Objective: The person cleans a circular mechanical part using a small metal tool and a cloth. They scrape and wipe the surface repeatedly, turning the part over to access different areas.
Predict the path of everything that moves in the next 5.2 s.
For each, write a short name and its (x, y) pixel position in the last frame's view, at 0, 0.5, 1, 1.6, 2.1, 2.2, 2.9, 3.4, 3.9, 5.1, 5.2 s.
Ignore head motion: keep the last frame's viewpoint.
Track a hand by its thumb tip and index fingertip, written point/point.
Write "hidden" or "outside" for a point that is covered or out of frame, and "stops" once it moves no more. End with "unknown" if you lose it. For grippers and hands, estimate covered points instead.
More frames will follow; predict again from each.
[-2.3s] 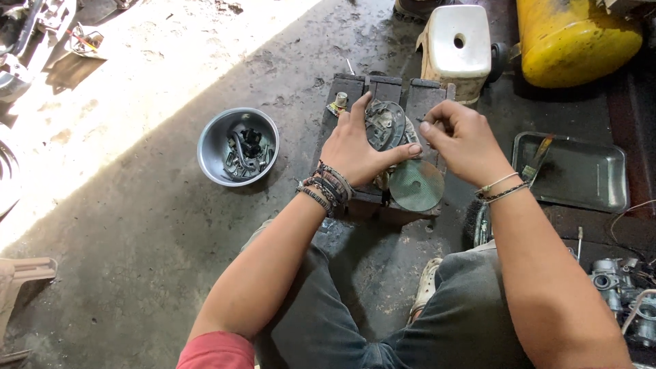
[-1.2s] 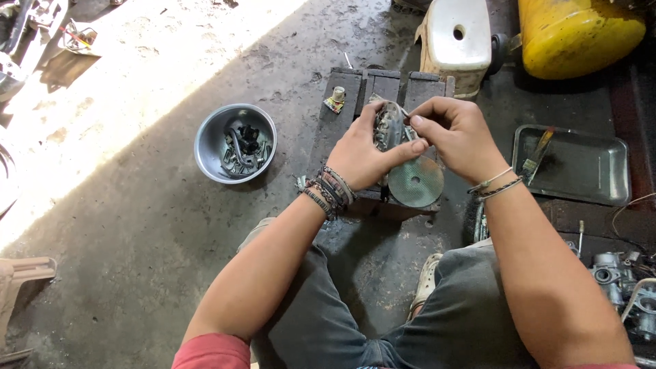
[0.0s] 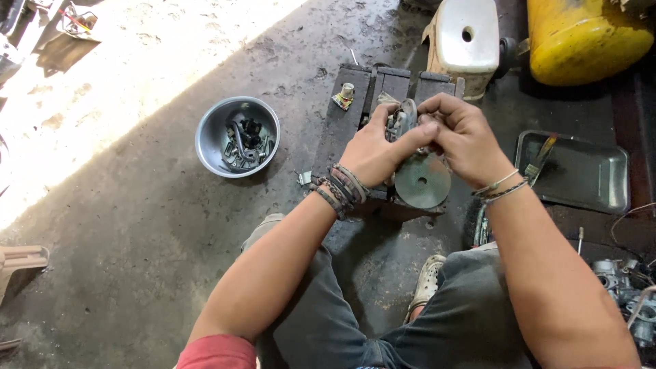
dark round slotted mechanical plate: (402, 123) (401, 122) (387, 116) (390, 115) (387, 111) (387, 111) (385, 106) (382, 106) (383, 102) (375, 96) (377, 95)
small thin L-shaped metal tool: (425, 120) (446, 118) (438, 121) (415, 151) (410, 150) (412, 146) (436, 115) (414, 132) (422, 123) (415, 124) (412, 116)
left hand: (438, 131)/(398, 105) (439, 151)/(391, 93) (400, 97)/(368, 101) (393, 87)/(367, 101) (394, 87)/(365, 102) (393, 90)/(363, 103) (373, 89)/(361, 100) (377, 103)/(357, 100) (378, 103)/(358, 95) (369, 98)/(351, 91) (371, 98)/(352, 90)
right hand: (425, 119)/(417, 115) (449, 122)/(448, 127) (426, 129)/(418, 123) (412, 142)/(404, 159) (417, 142)/(411, 151) (419, 139)/(413, 148) (444, 118)/(442, 113) (424, 137)/(420, 134) (431, 127)/(422, 120) (430, 134)/(419, 125) (424, 128)/(412, 117)

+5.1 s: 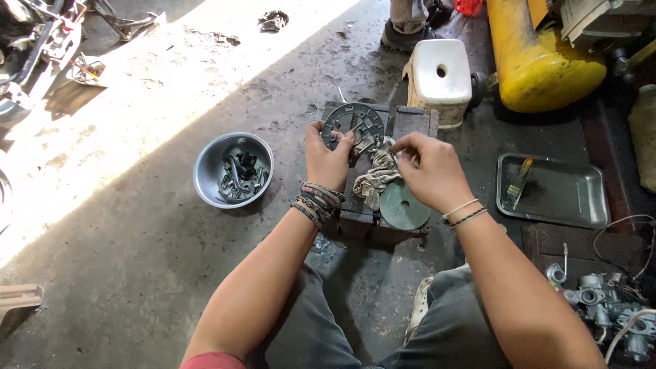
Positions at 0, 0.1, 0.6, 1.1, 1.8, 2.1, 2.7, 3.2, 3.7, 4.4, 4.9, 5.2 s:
small thin L-shaped metal tool: (391, 152) (387, 145) (381, 163) (392, 145) (391, 149) (392, 149) (387, 157) (394, 143) (388, 160) (404, 141) (389, 151) (391, 158)
right hand: (404, 160)/(394, 153) (399, 155)/(388, 146) (394, 170)/(386, 162) (402, 156)/(392, 143) (401, 156)/(389, 146) (402, 152)/(389, 145) (396, 163)/(386, 156) (404, 147)/(392, 139) (395, 167)/(386, 156) (411, 150)/(404, 138) (401, 160)/(396, 153) (400, 165)/(394, 158)

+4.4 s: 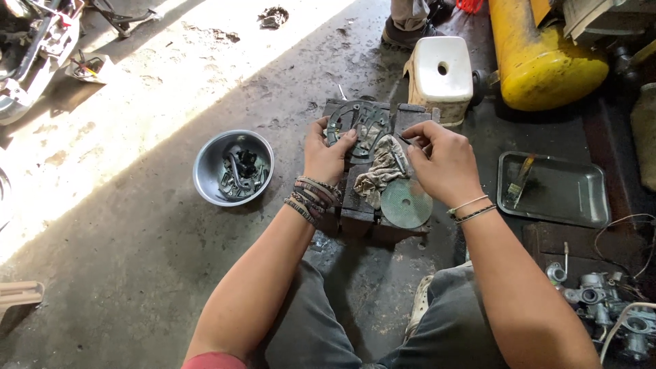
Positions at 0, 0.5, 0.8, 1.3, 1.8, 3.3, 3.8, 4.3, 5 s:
dark round slotted mechanical plate: (358, 130) (356, 122) (359, 124) (359, 125) (357, 124) (372, 123) (374, 122) (377, 125) (382, 129)
small thin L-shaped metal tool: (406, 140) (390, 150) (393, 158) (381, 166) (380, 161) (384, 163) (392, 156) (391, 156) (396, 159)
left hand: (352, 129)/(334, 119) (353, 131)/(338, 126) (352, 129)/(337, 127) (354, 129)/(340, 128) (357, 132)/(343, 130) (375, 139)/(361, 139) (374, 139)/(364, 139) (376, 141)/(367, 141) (383, 147)/(371, 144)
right hand: (413, 149)/(406, 138) (402, 159)/(398, 153) (402, 164)/(396, 158) (388, 172)/(382, 165) (392, 166)/(383, 161) (388, 172)/(390, 167) (399, 164)/(397, 161) (398, 164)/(398, 161) (405, 162)/(407, 161)

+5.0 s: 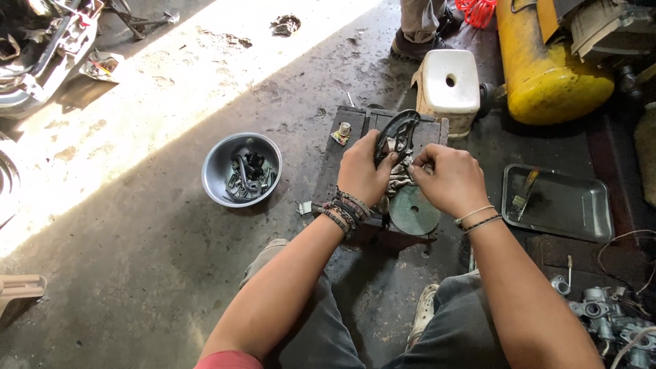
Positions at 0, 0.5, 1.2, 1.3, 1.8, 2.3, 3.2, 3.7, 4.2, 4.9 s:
dark round slotted mechanical plate: (396, 136) (379, 134) (382, 137) (380, 136) (375, 131) (379, 133) (365, 126) (361, 132) (398, 149) (388, 141)
small thin L-shaped metal tool: (408, 166) (406, 168) (404, 169) (410, 163) (418, 155) (404, 166) (443, 156) (436, 147) (437, 139) (437, 126)
left hand: (395, 154)/(384, 150) (383, 146)/(374, 148) (387, 151)/(378, 150) (383, 148)/(375, 148) (373, 140)/(366, 141) (377, 143)/(368, 144) (372, 144)/(360, 138) (355, 139)/(351, 138) (391, 159)/(384, 152) (383, 150)/(382, 142)
right hand: (417, 170)/(418, 168) (414, 174)/(414, 170) (413, 174)/(413, 171) (419, 170)/(419, 167) (425, 163)/(426, 158) (413, 172)/(411, 170) (445, 159)/(445, 157) (445, 155)/(441, 151) (427, 144)/(425, 137) (452, 138)/(453, 128)

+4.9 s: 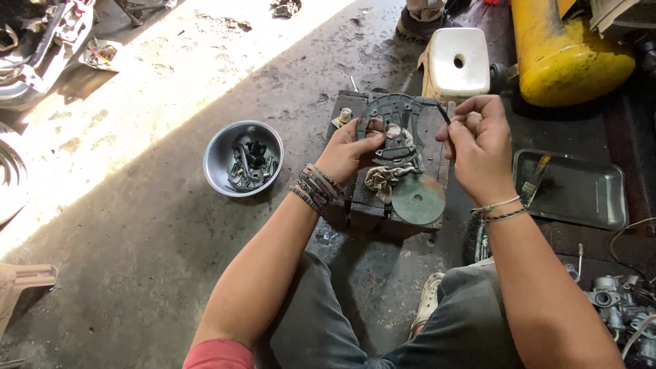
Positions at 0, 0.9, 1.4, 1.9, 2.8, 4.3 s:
small thin L-shaped metal tool: (441, 110) (427, 150) (426, 149) (428, 148) (411, 155) (417, 142)
left hand: (384, 137)/(383, 128) (370, 116)/(378, 114) (369, 117)/(377, 114) (372, 122)/(379, 117) (365, 119)/(374, 117) (373, 126)/(378, 125)
right hand: (457, 122)/(458, 111) (411, 144)/(398, 139) (412, 142)/(398, 140) (417, 136)/(404, 135) (404, 145)/(393, 143) (411, 143)/(395, 134)

